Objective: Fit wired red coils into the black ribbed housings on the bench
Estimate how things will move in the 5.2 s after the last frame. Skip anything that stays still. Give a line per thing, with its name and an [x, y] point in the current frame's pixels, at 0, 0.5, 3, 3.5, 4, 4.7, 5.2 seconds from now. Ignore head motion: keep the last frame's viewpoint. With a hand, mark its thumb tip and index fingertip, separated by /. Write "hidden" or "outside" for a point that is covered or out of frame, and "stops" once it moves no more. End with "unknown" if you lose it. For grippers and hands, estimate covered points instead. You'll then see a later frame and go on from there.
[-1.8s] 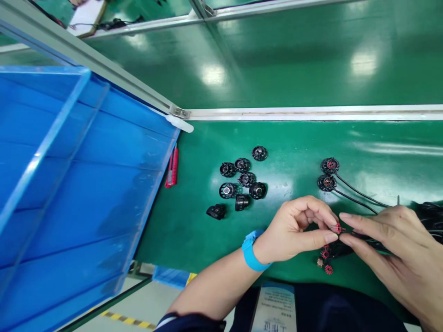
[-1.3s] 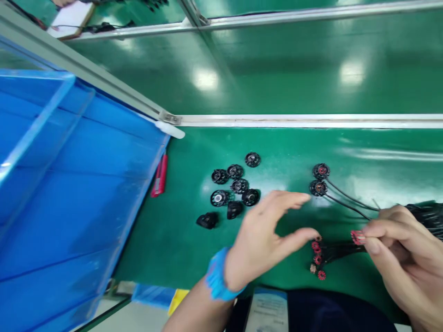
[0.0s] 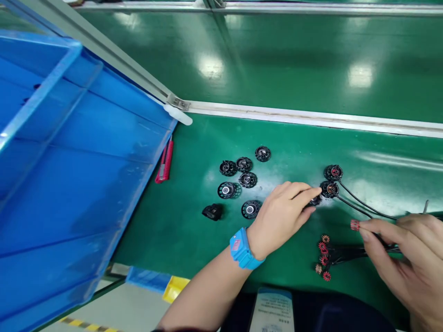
black ribbed housing: [314, 199] [316, 222] [329, 223] [329, 199] stops
red coil with black wire: [355, 225] [331, 225] [333, 223] [331, 199] stops
left hand: [313, 209]/[321, 192] [316, 230]/[324, 215] [328, 230]/[329, 220] [335, 232]/[333, 220] [338, 227]/[334, 228] [348, 239]/[334, 228] [348, 239]/[329, 230]
right hand: [362, 233]/[361, 229] [341, 232]/[338, 227] unknown

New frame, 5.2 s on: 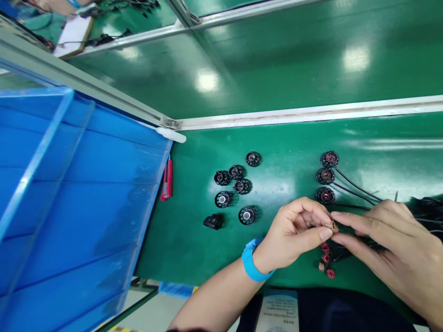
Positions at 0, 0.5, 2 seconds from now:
black ribbed housing: [243, 186] [243, 186] [307, 202]
red coil with black wire: [332, 227] [330, 225] [372, 230]
left hand: [339, 237]/[323, 229] [335, 233]/[315, 212] [307, 217]/[305, 193]
right hand: [343, 231]/[336, 218] [345, 229]/[340, 224] [377, 232]/[375, 231]

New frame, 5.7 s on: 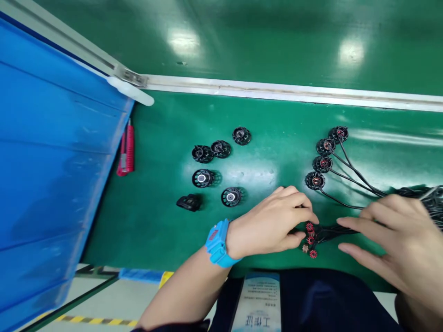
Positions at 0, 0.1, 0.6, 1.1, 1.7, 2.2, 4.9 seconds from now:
black ribbed housing: [242, 136] [242, 136] [242, 136] [242, 136] [252, 137] [303, 206] [312, 198]
red coil with black wire: [309, 227] [310, 227] [318, 214] [321, 217] outside [345, 218] [316, 197]
left hand: [306, 233]/[317, 225] [305, 233]/[316, 225] [329, 231]/[318, 212] [336, 236]/[314, 218] [266, 164]/[271, 140] [297, 210]/[320, 192] [320, 205]/[316, 198]
right hand: [345, 240]/[339, 224] [343, 237]/[337, 224] [329, 221]/[327, 200] [335, 220]/[328, 217] outside [348, 224]/[342, 220] unknown

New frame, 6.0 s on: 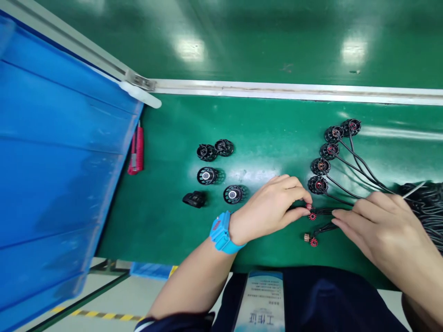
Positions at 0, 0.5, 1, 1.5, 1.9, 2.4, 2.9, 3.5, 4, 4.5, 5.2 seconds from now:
black ribbed housing: [224, 148] [224, 148] [224, 148] [224, 148] [224, 148] [224, 148] [224, 148] [224, 148] [277, 172] [295, 199] [311, 209]
red coil with black wire: [312, 217] [314, 222] [327, 219] [333, 218] [334, 221] [332, 221] [329, 220] [395, 212] outside [344, 217] [318, 212]
red coil with black wire: [309, 207] [309, 209] hidden hidden hidden hidden hidden [305, 227] stops
left hand: [307, 210]/[309, 208] [310, 213]/[310, 208] [323, 253]/[322, 222] [333, 226]/[328, 212] [338, 233]/[334, 224] [337, 235]/[328, 227] [336, 238]/[311, 195] [289, 184]/[281, 155] [276, 182]/[287, 172] [297, 214]/[299, 193] [314, 220]/[307, 207]
right hand: [345, 218]/[339, 216] [340, 218]/[332, 215] [350, 219]/[346, 217] [346, 221]/[347, 213] [344, 230]/[344, 222] [348, 227]/[344, 225] [342, 225]/[339, 214] [394, 212]/[395, 213] outside [348, 221]/[345, 219] [329, 219]/[326, 215]

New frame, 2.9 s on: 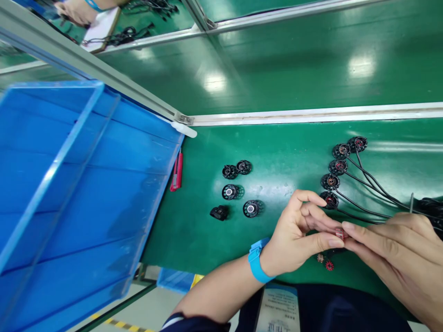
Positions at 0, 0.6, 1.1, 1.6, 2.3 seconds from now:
black ribbed housing: [244, 167] [244, 167] [291, 186] [306, 213] [321, 223]
red coil with black wire: [341, 233] [406, 227] outside [357, 232] [331, 226]
left hand: [346, 251]/[321, 208] [301, 198]/[292, 173] [289, 196]/[299, 187] [311, 227]/[311, 207] [328, 235]/[320, 221]
right hand: [355, 239]/[347, 227] [404, 227]/[405, 227] outside [362, 236]/[357, 233] [342, 233]/[339, 229]

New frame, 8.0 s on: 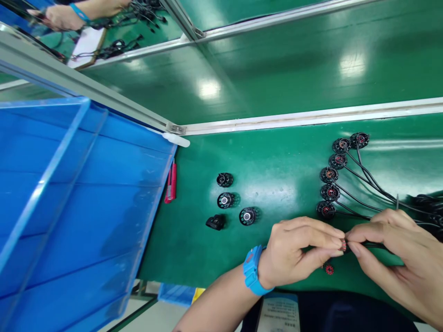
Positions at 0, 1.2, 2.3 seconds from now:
red coil with black wire: [343, 244] [341, 238] outside
left hand: [348, 260]/[343, 253] [350, 260]/[338, 242] [319, 218]/[305, 193]
right hand: [359, 238]/[353, 245] [352, 237]/[348, 243] outside

